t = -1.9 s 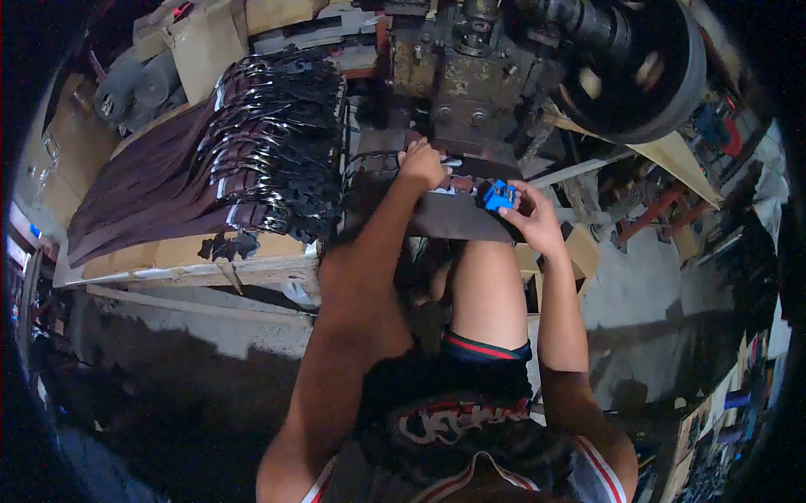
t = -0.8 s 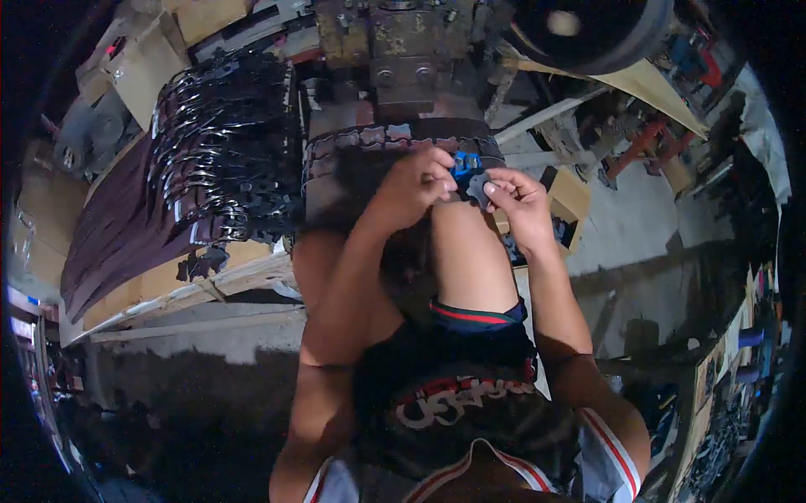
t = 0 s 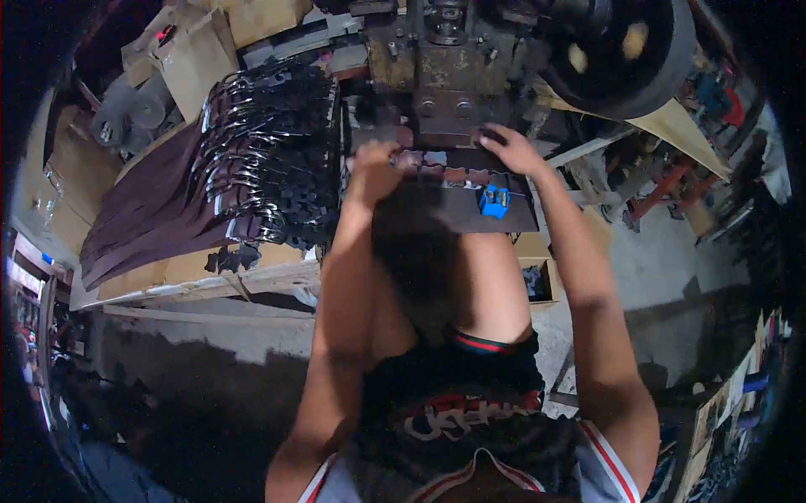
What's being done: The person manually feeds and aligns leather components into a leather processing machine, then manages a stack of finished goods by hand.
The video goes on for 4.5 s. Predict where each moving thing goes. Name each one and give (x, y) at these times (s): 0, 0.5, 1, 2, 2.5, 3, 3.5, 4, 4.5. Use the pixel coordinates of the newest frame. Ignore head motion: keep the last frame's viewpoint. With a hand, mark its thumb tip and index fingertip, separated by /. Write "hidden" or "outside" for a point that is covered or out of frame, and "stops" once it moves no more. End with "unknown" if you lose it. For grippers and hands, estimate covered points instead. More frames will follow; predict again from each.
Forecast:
blue cutting die: (495, 201) (495, 201) (495, 201) (495, 201) (495, 201) (495, 201) (495, 201) (495, 201) (454, 152)
left hand: (405, 161)/(396, 141) (411, 136)/(407, 127) (417, 135)/(408, 128) (410, 180)/(405, 148) (363, 175)/(381, 152) (396, 169)/(393, 142) (416, 147)/(409, 132) (407, 184)/(403, 162) (404, 178)/(402, 159)
right hand: (484, 138)/(488, 126) (466, 133)/(465, 127) (468, 135)/(465, 128) (496, 161)/(499, 146) (486, 123)/(491, 126) (489, 153)/(494, 138) (481, 167)/(478, 144) (510, 195)/(511, 172) (456, 158)/(464, 134)

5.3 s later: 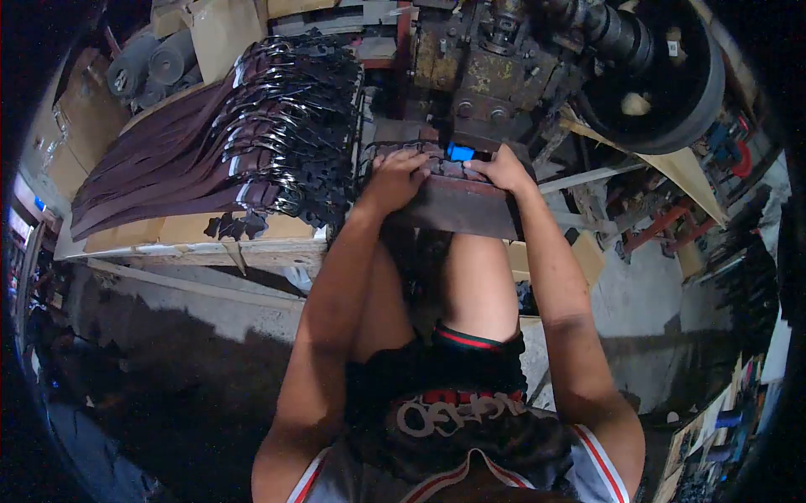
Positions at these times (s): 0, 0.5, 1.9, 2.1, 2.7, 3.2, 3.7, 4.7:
right hand: (467, 166)/(469, 147) (466, 167)/(464, 141) (467, 164)/(469, 145) (477, 166)/(484, 140) (494, 173)/(493, 156) (506, 199)/(508, 189) (527, 197)/(531, 193) (539, 199)/(544, 186)

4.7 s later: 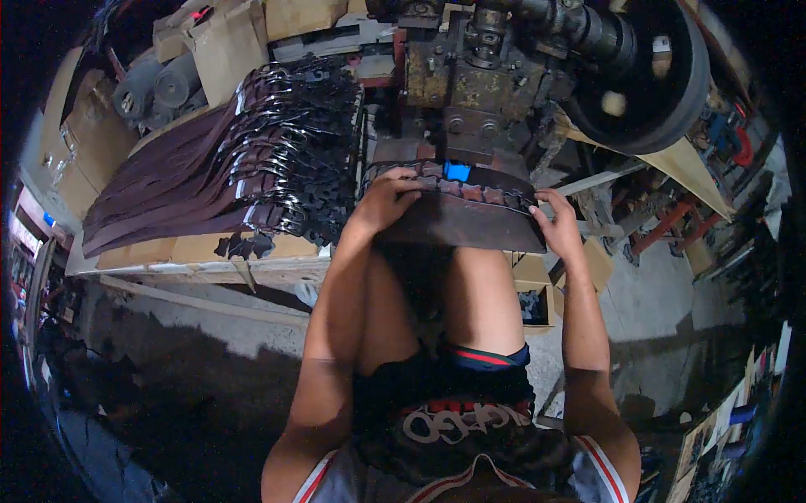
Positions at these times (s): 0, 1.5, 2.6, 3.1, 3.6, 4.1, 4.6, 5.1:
blue cutting die: (457, 171) (488, 172) (487, 229) stops
left hand: (415, 197)/(422, 185) (412, 191)/(410, 185) (442, 187)/(451, 168) (449, 192)/(450, 165) (447, 198)/(451, 171) stops
right hand: (535, 208)/(539, 195) (488, 183)/(495, 158) (451, 189)/(458, 185) (458, 181)/(464, 183) (459, 182)/(466, 178) (461, 181)/(470, 180) (464, 182)/(473, 184) (469, 185)/(474, 189)

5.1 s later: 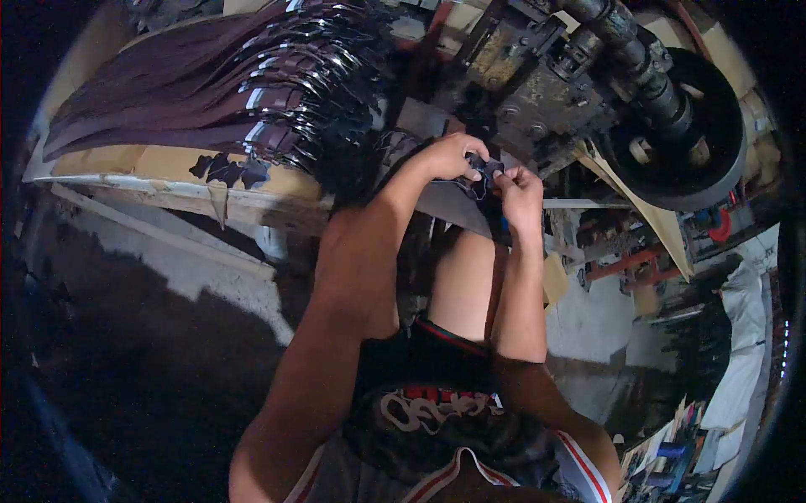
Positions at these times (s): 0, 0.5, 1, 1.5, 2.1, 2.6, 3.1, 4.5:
blue cutting die: (516, 225) (516, 225) (516, 225) (515, 219) (516, 218) (508, 167) (523, 184) (542, 230)
dark brown leather sheet with cutouts: (448, 201) (463, 201) (460, 198) (460, 198) (460, 198) (464, 198) (474, 200) (509, 191)
small star-shaped leather cutout: (487, 169) (563, 175) (430, 187) (205, 172) (210, 167) stops
left hand: (474, 180)/(482, 161) (477, 166)/(483, 128) (448, 191)/(445, 185) (209, 165)/(197, 166) (460, 194)/(464, 147) (447, 176)/(454, 138) (464, 181)/(476, 154) (538, 240)/(546, 218)
right hand: (497, 175)/(500, 180) (568, 179)/(567, 182) (510, 210)/(508, 203) (513, 236)/(531, 207) (517, 236)/(530, 209) (516, 169)/(512, 169) (540, 185)/(523, 194) (548, 246)/(536, 233)

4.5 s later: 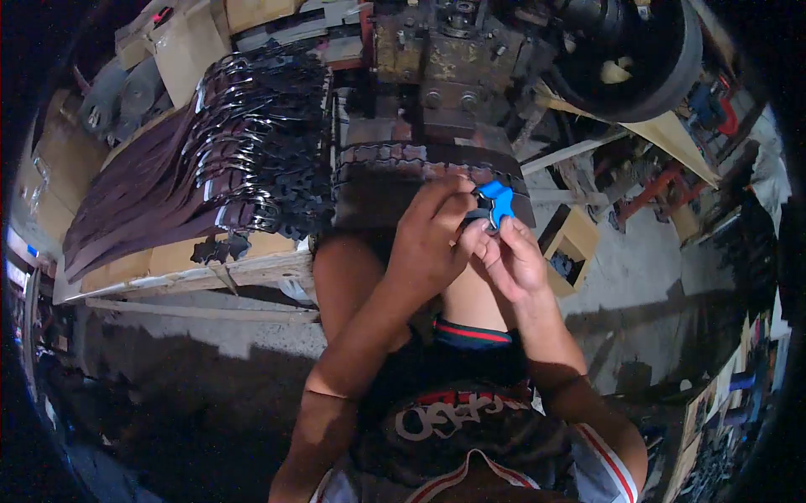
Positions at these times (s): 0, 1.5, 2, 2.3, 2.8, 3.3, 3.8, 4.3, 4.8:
blue cutting die: (495, 204) (445, 146) (441, 148) stops
left hand: (476, 220)/(471, 197) (410, 188)/(392, 154) (411, 187)/(390, 153) (410, 187)/(392, 152) (394, 184)/(381, 156) (380, 182)/(376, 160) stops
right hand: (506, 219)/(490, 210) (452, 156)/(455, 134) (448, 161)/(455, 143) (446, 163)/(451, 146) (456, 163)/(455, 141) (465, 161)/(472, 132) (472, 169)/(475, 147) (446, 163)/(450, 139) (460, 164)/(470, 130)

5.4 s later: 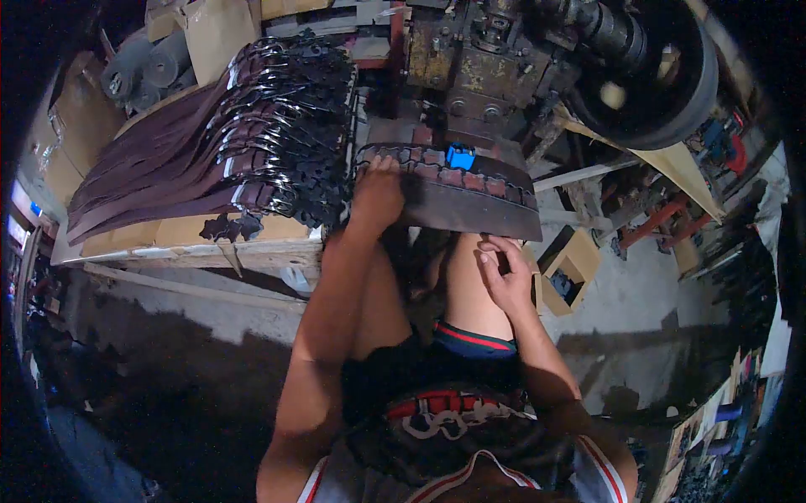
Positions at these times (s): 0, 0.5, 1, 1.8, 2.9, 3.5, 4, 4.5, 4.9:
blue cutting die: (460, 157) (460, 157) (460, 158) (503, 157) (482, 160) stops
left hand: (393, 185)/(392, 162) (393, 184)/(394, 164) (392, 185)/(393, 164) (402, 187)/(403, 158) (401, 184)/(398, 158) (400, 183)/(397, 158) (401, 184)/(397, 159) (408, 148)/(402, 133) (400, 144)/(400, 144)
right hand: (484, 256)/(491, 239) (486, 258)/(492, 243) (467, 170)/(472, 146) (504, 168)/(512, 150) (489, 176)/(492, 147) (487, 177)/(493, 145) (486, 176)/(491, 146) (505, 183)/(506, 161) (509, 192)/(500, 164)

